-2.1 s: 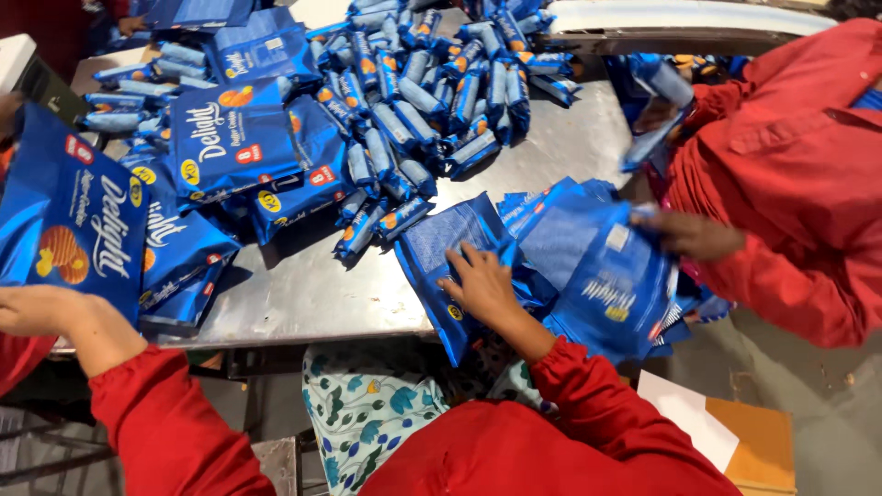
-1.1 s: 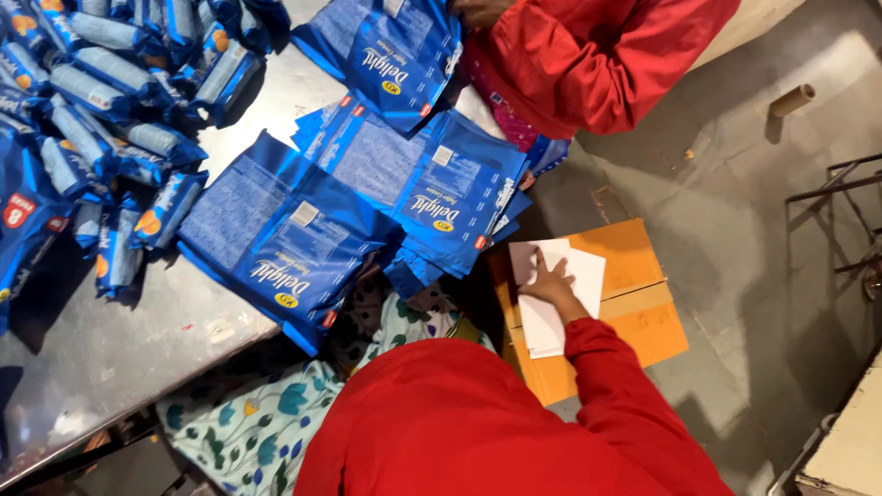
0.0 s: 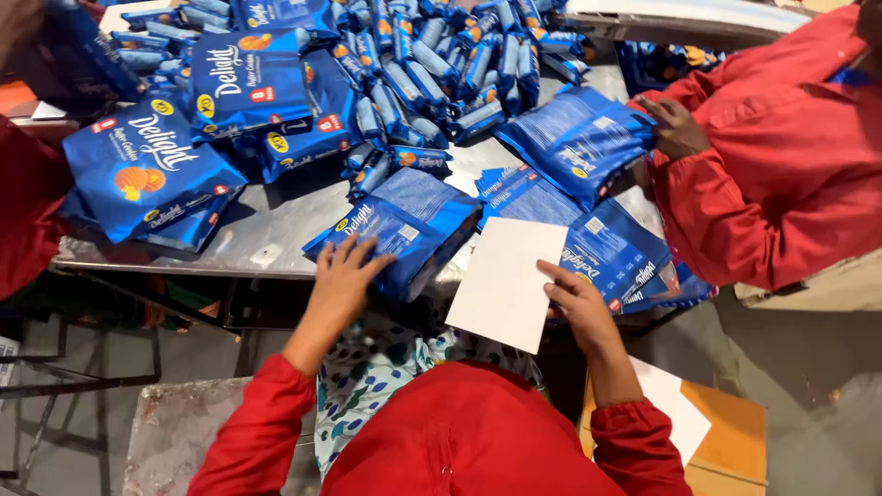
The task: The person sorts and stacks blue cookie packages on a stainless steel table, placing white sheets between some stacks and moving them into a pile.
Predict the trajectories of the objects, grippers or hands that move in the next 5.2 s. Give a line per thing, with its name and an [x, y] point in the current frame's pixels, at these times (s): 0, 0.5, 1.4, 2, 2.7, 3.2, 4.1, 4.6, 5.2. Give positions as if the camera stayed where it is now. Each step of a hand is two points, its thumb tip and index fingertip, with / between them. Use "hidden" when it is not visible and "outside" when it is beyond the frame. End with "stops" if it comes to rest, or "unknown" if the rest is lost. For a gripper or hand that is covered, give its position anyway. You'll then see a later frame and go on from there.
blue Delight cookie bag: [400, 231] [389, 218] [404, 217] [414, 221] [404, 218] [392, 215] [420, 175] [395, 224] [387, 240]
white paper sheet: [506, 282] [453, 275] [455, 249] [446, 254] hidden hidden hidden hidden hidden
left hand: [366, 282]/[398, 257] [392, 280]/[401, 251] [404, 285]/[412, 252] [416, 289]/[422, 253] [396, 302]/[411, 264] [346, 283]/[358, 267] [266, 170]/[281, 167] [286, 184]/[303, 187] [365, 265]/[368, 200]
right hand: [548, 287]/[540, 266] [497, 273]/[489, 253] [488, 248]/[488, 227] [476, 238]/[477, 218] [451, 234]/[463, 194] [475, 197]/[471, 189] [494, 148]/[485, 152] [391, 234]/[382, 173] [377, 264]/[376, 225]

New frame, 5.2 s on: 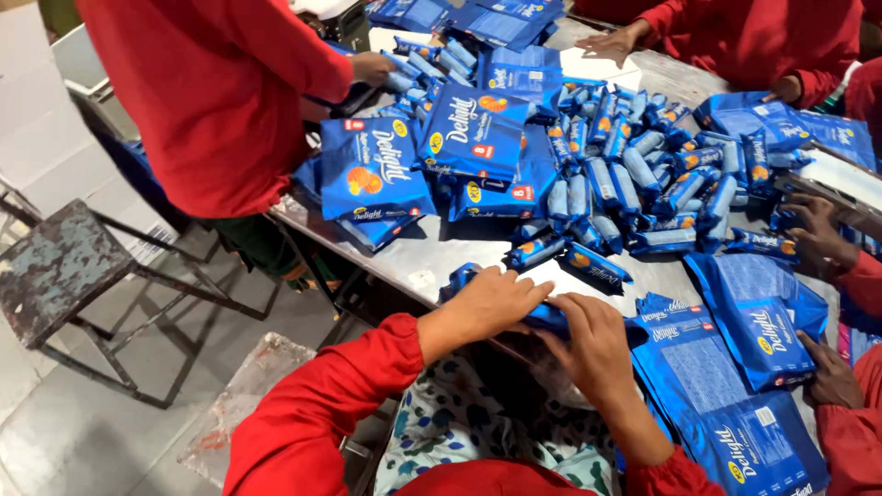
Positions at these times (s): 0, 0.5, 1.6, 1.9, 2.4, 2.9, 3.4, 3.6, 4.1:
blue Delight cookie bag: [535, 311] [458, 142] hidden hidden hidden [377, 181] stops
white paper sheet: outside outside outside outside outside outside outside [625, 396] [570, 343]
left hand: [520, 330]/[552, 277] [446, 166]/[425, 123] [429, 147]/[421, 143] [460, 237]/[453, 232] [478, 297]/[479, 285] [489, 302]/[490, 286] [479, 293]/[481, 281] [476, 290]/[478, 278] [462, 297]/[467, 286]
right hand: [538, 337]/[557, 305] [551, 368]/[557, 355] outside outside outside outside outside [626, 397]/[613, 377] [573, 345]/[560, 340]

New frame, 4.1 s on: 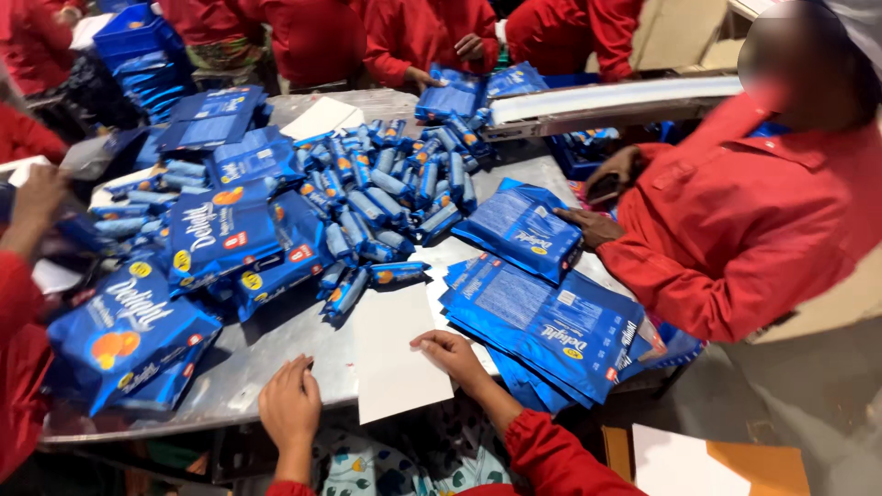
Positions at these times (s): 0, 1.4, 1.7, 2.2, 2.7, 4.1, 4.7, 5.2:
left hand: [310, 374]/[311, 360] [313, 397]/[312, 379] stops

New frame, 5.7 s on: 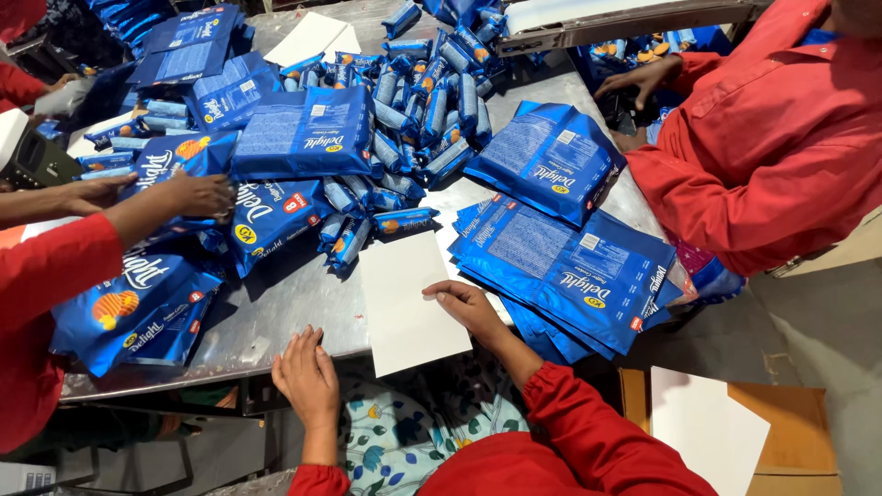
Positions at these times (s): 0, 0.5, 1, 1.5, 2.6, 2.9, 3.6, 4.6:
white paper sheet: [413, 303] [413, 303] [413, 303] [413, 303] [413, 303] [413, 303] [413, 303] [418, 284]
left hand: [321, 349]/[319, 332] [326, 350]/[322, 332] [320, 349]/[317, 331] [321, 349]/[313, 330] [317, 350]/[314, 333] [318, 351]/[315, 334] [316, 352]/[314, 335] [364, 196]/[350, 172]

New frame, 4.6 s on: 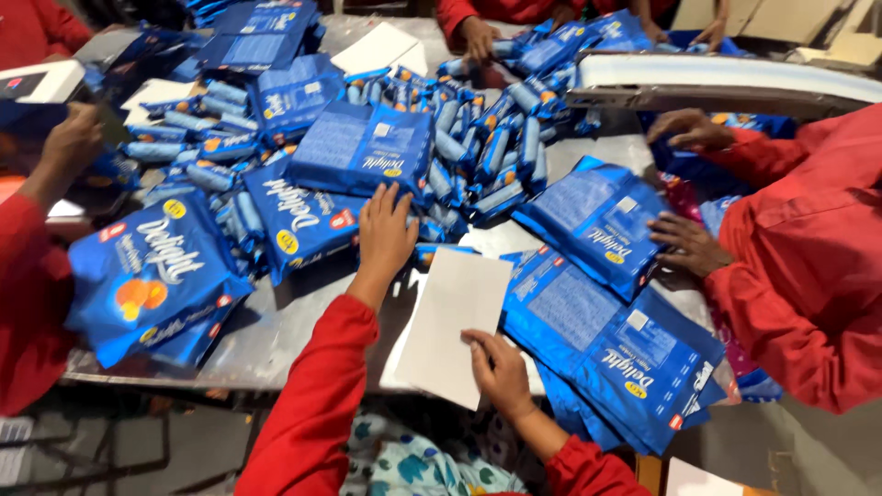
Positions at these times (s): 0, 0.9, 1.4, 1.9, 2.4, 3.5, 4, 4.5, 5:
blue Delight cookie bag: [361, 149] [362, 160] [366, 156] [285, 291] [298, 364] [331, 357] [356, 344] [307, 400] [306, 407]
left hand: [415, 221]/[408, 195] [445, 159]/[433, 146] [406, 157]/[412, 142] [192, 294]/[209, 295] [212, 381]/[236, 365] [247, 369]/[240, 349] [270, 317]/[273, 303] [248, 342]/[257, 331] [308, 394]/[257, 339]
right hand: [476, 344]/[470, 333] [487, 358]/[477, 346] [475, 346]/[467, 337] [479, 340]/[473, 328] [427, 347]/[429, 299] [425, 294]/[428, 284] [412, 247]/[415, 235] unknown

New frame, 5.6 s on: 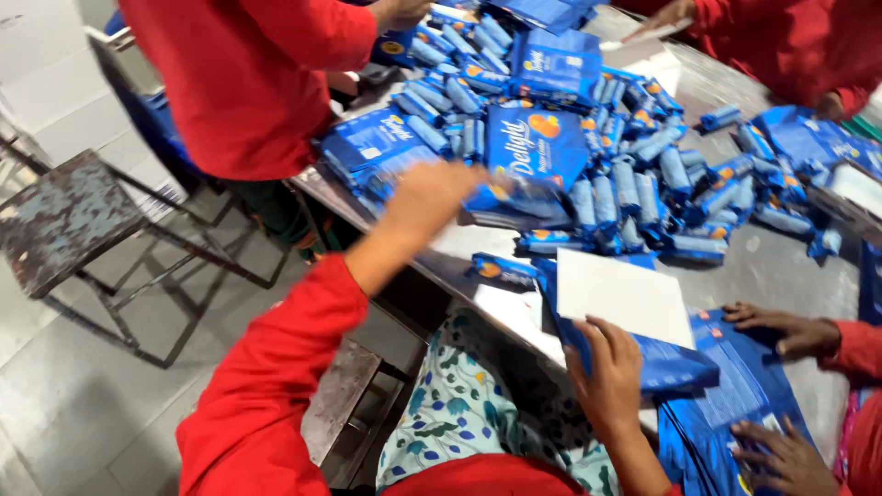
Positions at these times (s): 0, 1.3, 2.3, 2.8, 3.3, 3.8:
blue Delight cookie bag: [482, 197] [398, 151] stops
blue Delight cookie bag: [535, 149] [529, 158] [532, 205] [506, 256] [504, 260] [533, 284]
left hand: [466, 193]/[484, 177] [566, 203]/[576, 184] [458, 150]/[463, 138] [440, 194]/[449, 187] [464, 203]/[459, 189] [506, 294]/[529, 263]
right hand: [569, 349]/[580, 321] [573, 369]/[589, 330] [607, 306]/[629, 277] [571, 281]/[601, 259] [599, 292]/[583, 275] [621, 323]/[607, 306]

